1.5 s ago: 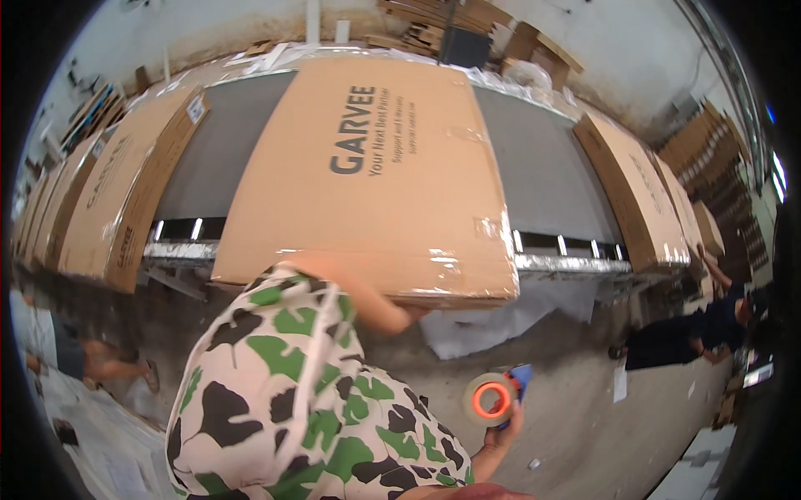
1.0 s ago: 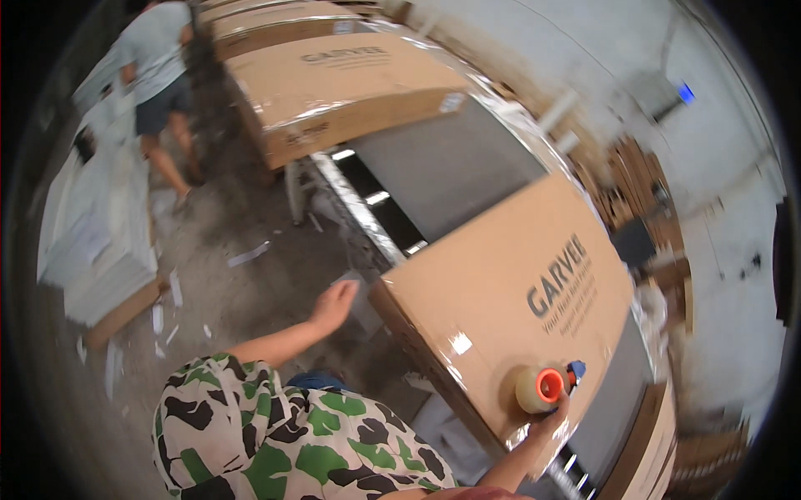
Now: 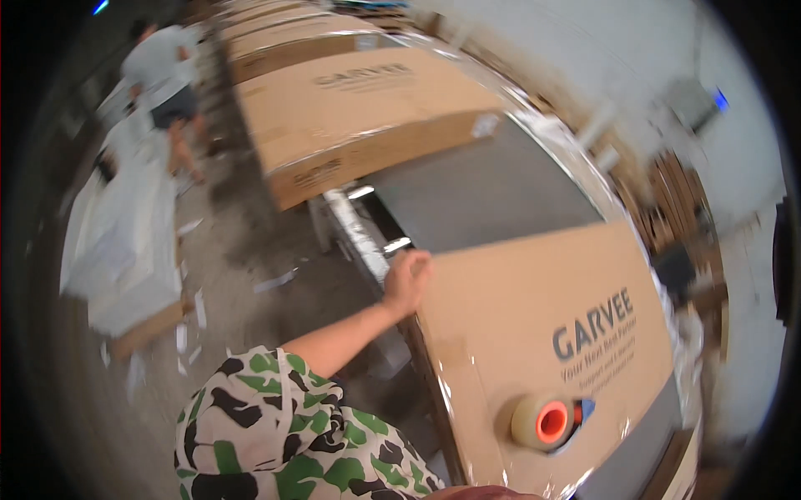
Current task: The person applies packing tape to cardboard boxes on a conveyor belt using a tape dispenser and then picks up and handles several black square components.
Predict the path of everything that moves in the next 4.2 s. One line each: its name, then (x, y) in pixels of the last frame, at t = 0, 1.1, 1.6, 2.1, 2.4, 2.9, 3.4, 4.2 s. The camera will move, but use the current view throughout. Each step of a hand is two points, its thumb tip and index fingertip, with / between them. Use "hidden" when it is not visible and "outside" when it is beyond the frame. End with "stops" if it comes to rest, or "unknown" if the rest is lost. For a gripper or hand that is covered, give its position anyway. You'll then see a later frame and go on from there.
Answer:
large GARVEE cardboard box: (538, 350) (548, 312) (556, 312) (541, 325) (529, 338) (539, 354) (520, 364) (527, 353)
left hand: (427, 263)/(423, 256) (442, 355)/(445, 337) (445, 344)/(443, 331) (398, 184)/(391, 173) (443, 314)/(433, 285) outside/(516, 482) outside/(442, 494) (526, 255)/(533, 228)
right hand: (524, 442)/(514, 427) (638, 420)/(642, 424) (646, 413)/(638, 417) outside outside (653, 384)/(648, 378) (626, 427)/(617, 426) (601, 448)/(608, 439)

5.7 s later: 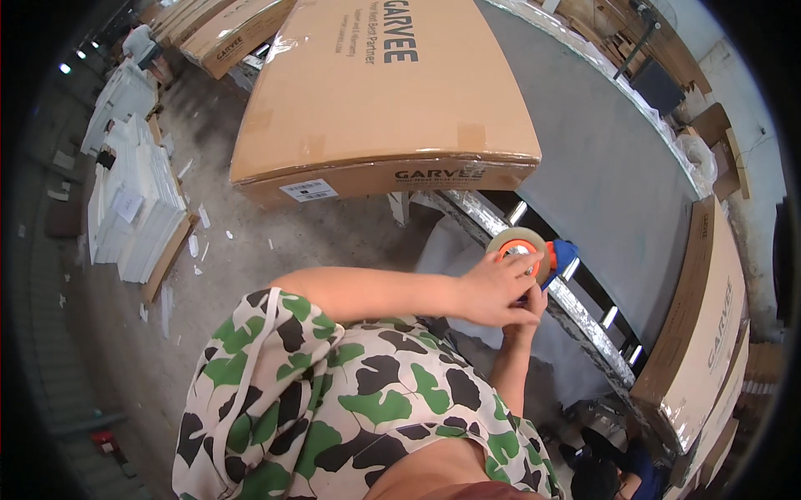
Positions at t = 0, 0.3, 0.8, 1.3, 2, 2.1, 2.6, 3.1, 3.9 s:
large GARVEE cardboard box: (382, 94) (382, 94) (382, 94) (382, 94) (382, 94) (382, 94) (384, 86) (396, 82) (357, 108)
blue and orange tape dispenser: (528, 259) (505, 256) (493, 198) (488, 229) (395, 229) (391, 248) (471, 259) (532, 189) (297, 226)
left hand: (529, 304)/(526, 271) (433, 169)/(429, 130) (429, 165)/(426, 136) (464, 165)/(478, 140) (331, 176)/(329, 137) (331, 177)/(336, 139) (419, 163)/(425, 122) (494, 163)/(496, 143) (271, 118)/(283, 103)
right hand: (520, 281)/(530, 265) (511, 259)/(530, 234) (463, 187)/(484, 170) (465, 206)/(476, 199) (344, 224)/(375, 196) (346, 243)/(379, 220) (485, 227)/(480, 230) (566, 148)/(558, 154) (280, 215)/(304, 209)

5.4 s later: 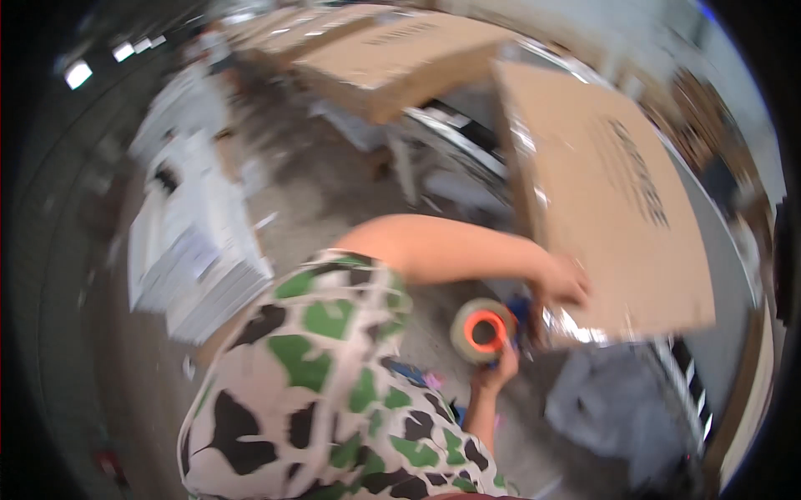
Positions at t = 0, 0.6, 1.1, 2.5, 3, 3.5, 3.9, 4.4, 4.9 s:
large GARVEE cardboard box: (601, 206) (586, 210) (599, 206) (578, 189) (577, 168) (568, 160) stops
blue and orange tape dispenser: (488, 329) (527, 429) (637, 415) (699, 332) (648, 457) outside outside (408, 481) (280, 370)
left hand: (534, 320)/(579, 308) (500, 224)/(518, 224) (647, 301)/(668, 296) (680, 271)/(672, 265) (667, 285)/(665, 270) (557, 354)/(556, 337) (397, 423)/(404, 421) (404, 468)/(414, 452) (319, 385)/(318, 375)
right hand: (505, 340)/(504, 325) (521, 427)/(527, 415) (623, 419)/(623, 408) (647, 348)/(639, 330) (609, 453)/(615, 454) (526, 495)/(533, 495) outside (441, 442)/(445, 428) (345, 360)/(338, 356)

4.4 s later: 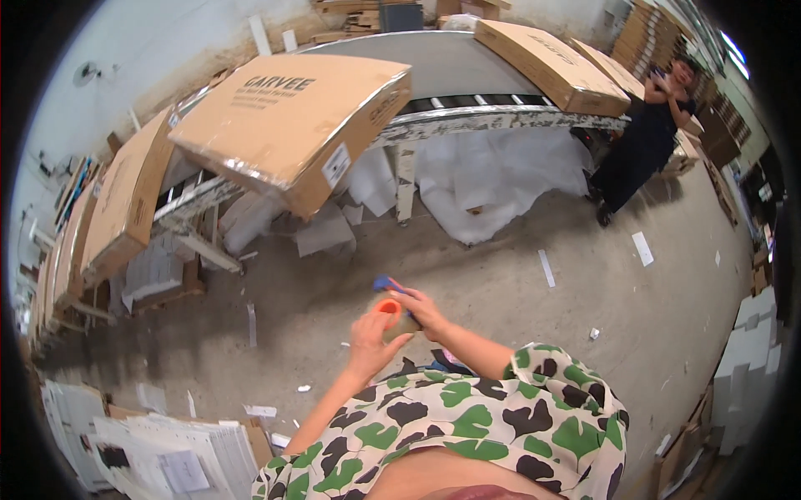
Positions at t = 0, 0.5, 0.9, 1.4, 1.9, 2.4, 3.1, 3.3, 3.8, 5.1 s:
blue and orange tape dispenser: (389, 307) (278, 392) (272, 422) (246, 490) (157, 482) stops
left hand: (405, 336)/(390, 318) (301, 382)/(297, 384) (285, 411)/(285, 414) (243, 479)/(247, 487) (164, 473)/(167, 479) (162, 471)/(160, 478) (254, 447)/(257, 453) (230, 430)/(233, 432) (260, 397)/(259, 393) (249, 420)/(250, 418)
right hand: (395, 295)/(392, 295) (293, 350)/(291, 360) (307, 362)/(303, 352) (339, 340)/(346, 335) (253, 379)/(257, 373) (288, 365)/(295, 356) (314, 380)/(320, 375) (383, 381)/(385, 380) (367, 413)/(371, 414) (343, 407)/(350, 406)

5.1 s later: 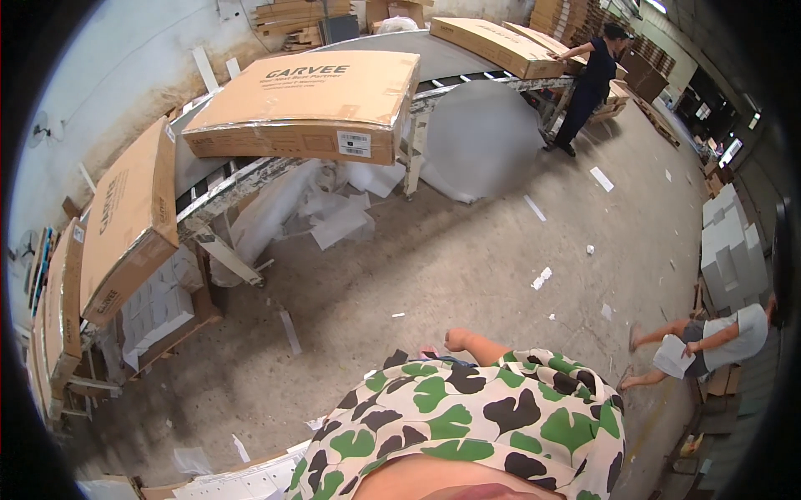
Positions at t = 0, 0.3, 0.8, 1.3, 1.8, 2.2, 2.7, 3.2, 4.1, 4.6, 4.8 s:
left hand: (341, 415)/(338, 415) (342, 416)/(339, 416) (345, 429)/(346, 431) (330, 468)/(329, 470) (224, 439)/(230, 439) (233, 455)/(246, 457) (185, 471)/(192, 473) (160, 478)/(167, 481) outside outside unknown
right hand: (445, 345)/(447, 345) (444, 348)/(447, 348) (416, 343)/(424, 342) (315, 336)/(319, 333) (201, 321)/(206, 319) (197, 365)/(199, 362) (148, 379)/(151, 376) (121, 384)/(121, 383) (105, 448)/(107, 446) (107, 477)/(110, 475) unknown

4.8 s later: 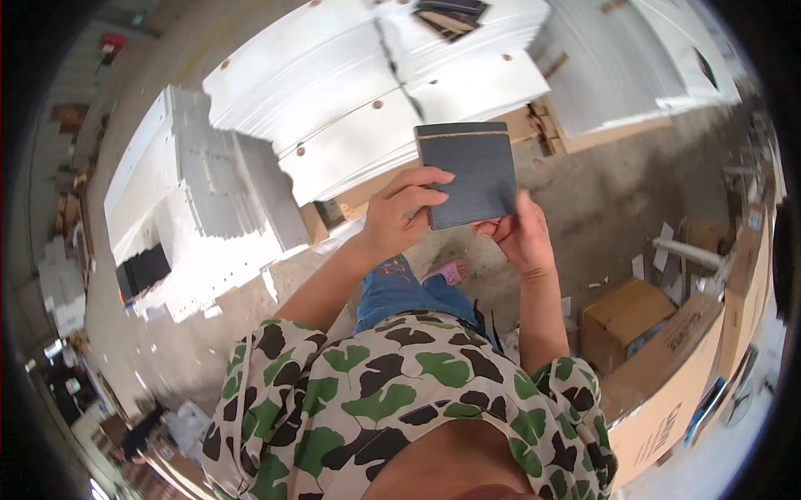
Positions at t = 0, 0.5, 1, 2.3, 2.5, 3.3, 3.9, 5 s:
black square panel: (467, 174) (611, 270) (613, 218) (677, 59) (682, 47) (650, 12) (576, 25) (431, 13)
black square panel: (707, 71) (707, 71) hidden (698, 62) (707, 70) (666, 26) (589, 34) (415, 12)
left hand: (425, 200)/(440, 197) (570, 242)/(575, 206) (592, 178)/(590, 182) (653, 38)/(650, 39) (663, 28)/(662, 30) (653, 25)/(635, 5) (560, 22)/(550, 24) (416, 32)/(417, 41)
right hand: (524, 194)/(491, 190) (607, 291)/(602, 274) (609, 242)/(604, 229) (690, 68)/(708, 72) (697, 74)/(711, 75) (650, 54)/(665, 23) (630, 64)/(638, 33) (630, 151)/(626, 148)

